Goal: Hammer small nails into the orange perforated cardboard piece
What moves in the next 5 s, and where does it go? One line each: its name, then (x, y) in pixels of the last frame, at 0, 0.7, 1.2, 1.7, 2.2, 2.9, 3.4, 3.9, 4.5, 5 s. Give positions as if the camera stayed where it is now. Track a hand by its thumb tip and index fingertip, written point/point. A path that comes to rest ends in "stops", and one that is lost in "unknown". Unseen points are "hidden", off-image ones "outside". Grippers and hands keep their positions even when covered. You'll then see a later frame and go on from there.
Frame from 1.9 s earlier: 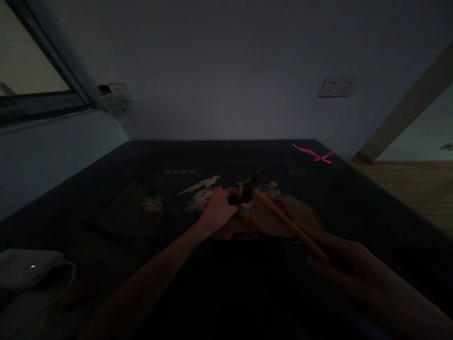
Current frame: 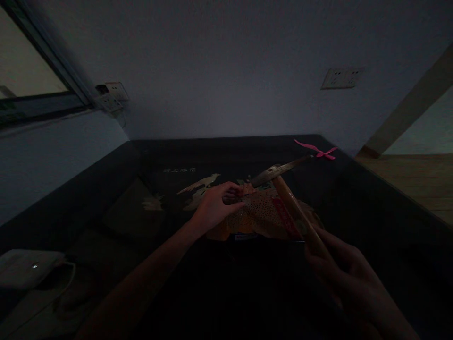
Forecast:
wooden-handled hammer: (294, 208) (293, 212) (297, 211) (296, 211) (295, 208) (294, 209) (285, 211) (293, 211) (282, 215) (289, 212)
left hand: (245, 203)/(243, 195) (220, 257)/(228, 254) (220, 258)/(225, 258) (242, 266)/(247, 274) (248, 200)/(247, 200) (244, 201)/(245, 201) (244, 203)/(245, 200) (243, 204)/(247, 200) (242, 203)/(243, 201) (242, 203)/(242, 202)
right hand: (305, 249)/(297, 224) (305, 254)/(294, 229) (308, 251)/(299, 226) (306, 249)/(297, 224) (305, 245)/(297, 223) (307, 247)/(296, 221) (314, 260)/(296, 223) (317, 259)/(300, 222) (310, 264)/(293, 228) (316, 264)/(302, 229)

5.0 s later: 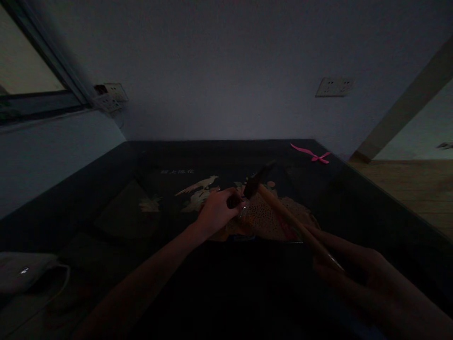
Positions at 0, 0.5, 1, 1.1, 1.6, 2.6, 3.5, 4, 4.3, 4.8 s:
wooden-handled hammer: (286, 212) (282, 214) (279, 217) (285, 213) (279, 218) (294, 217) (307, 220) (308, 219) (306, 220) (302, 220)
left hand: (241, 204)/(241, 203) (240, 205)/(241, 203) (240, 206)/(241, 204) (241, 205)/(241, 203) (241, 206)/(241, 204) (243, 205)/(242, 204) (227, 266)/(234, 265) (232, 280)/(237, 280) (252, 242)/(255, 244) (247, 204)/(248, 204)
right hand: (312, 261)/(298, 230) (310, 260)/(296, 226) (306, 261)/(290, 228) (307, 261)/(291, 226) (305, 262)/(289, 230) (318, 270)/(302, 232) (317, 263)/(304, 237) (319, 265)/(307, 236) (316, 262)/(305, 236) (311, 260)/(302, 237)

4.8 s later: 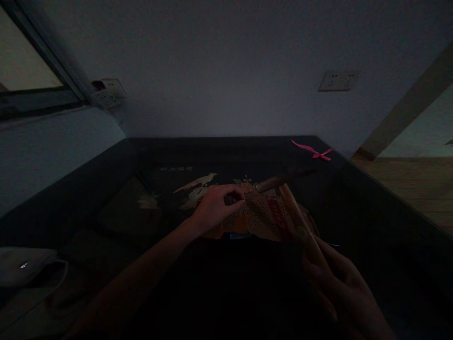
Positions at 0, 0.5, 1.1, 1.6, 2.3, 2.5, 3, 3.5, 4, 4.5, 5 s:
wooden-handled hammer: (299, 218) (292, 215) (292, 211) (277, 214) (282, 212) (283, 213) (284, 211) (278, 215) (284, 214) (285, 214) (278, 221)
right hand: (306, 259)/(298, 235) (303, 259)/(295, 231) (314, 264)/(299, 224) (309, 267)/(291, 227) (308, 261)/(292, 221) (307, 260)/(292, 223) (305, 259)/(289, 224) (305, 266)/(291, 228) (304, 263)/(292, 226) (306, 266)/(295, 230) (301, 266)/(288, 235)

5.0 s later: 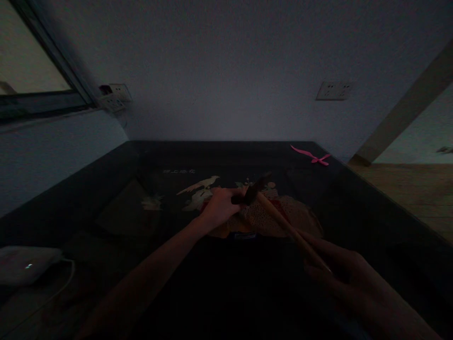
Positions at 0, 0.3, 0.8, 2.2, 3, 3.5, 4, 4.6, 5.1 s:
wooden-handled hammer: (282, 220) (285, 219) (292, 210) (263, 219) (263, 219) (265, 216) (263, 219) (266, 216) (263, 218)
left hand: (244, 205)/(248, 202) (247, 204)/(248, 203) (227, 206)/(229, 194) (226, 205)/(226, 202) stops
right hand: (306, 261)/(291, 233) (305, 261)/(291, 231) (308, 252)/(295, 219) (274, 251)/(262, 220) (282, 256)/(265, 221) (282, 251)/(264, 220) (278, 252)/(265, 223) (282, 250)/(268, 219) (281, 252)/(265, 220)

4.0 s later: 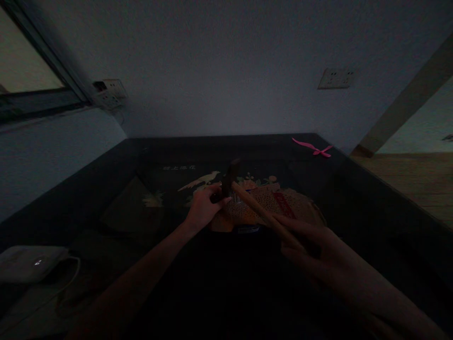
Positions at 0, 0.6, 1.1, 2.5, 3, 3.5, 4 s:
wooden-handled hammer: (265, 213) (268, 210) (265, 212) (309, 221) (352, 257) (405, 300) (372, 285)
orange perforated cardboard piece: (258, 209) (258, 209) (258, 209) (258, 209) (266, 210) (267, 208) (298, 193)
small clear nail box with blue label: (248, 230) (248, 230) (248, 230) (248, 230) (248, 230) (251, 229) (276, 213)
left hand: (228, 198)/(227, 196) (228, 199)/(227, 198) (228, 199)/(226, 198) (231, 197)/(232, 195) (235, 219)/(231, 187) (238, 226)/(236, 194) (265, 207)/(262, 183)
right hand: (281, 246)/(267, 217) (285, 243)/(271, 213) (284, 245)/(267, 214) (330, 274)/(314, 238) unknown

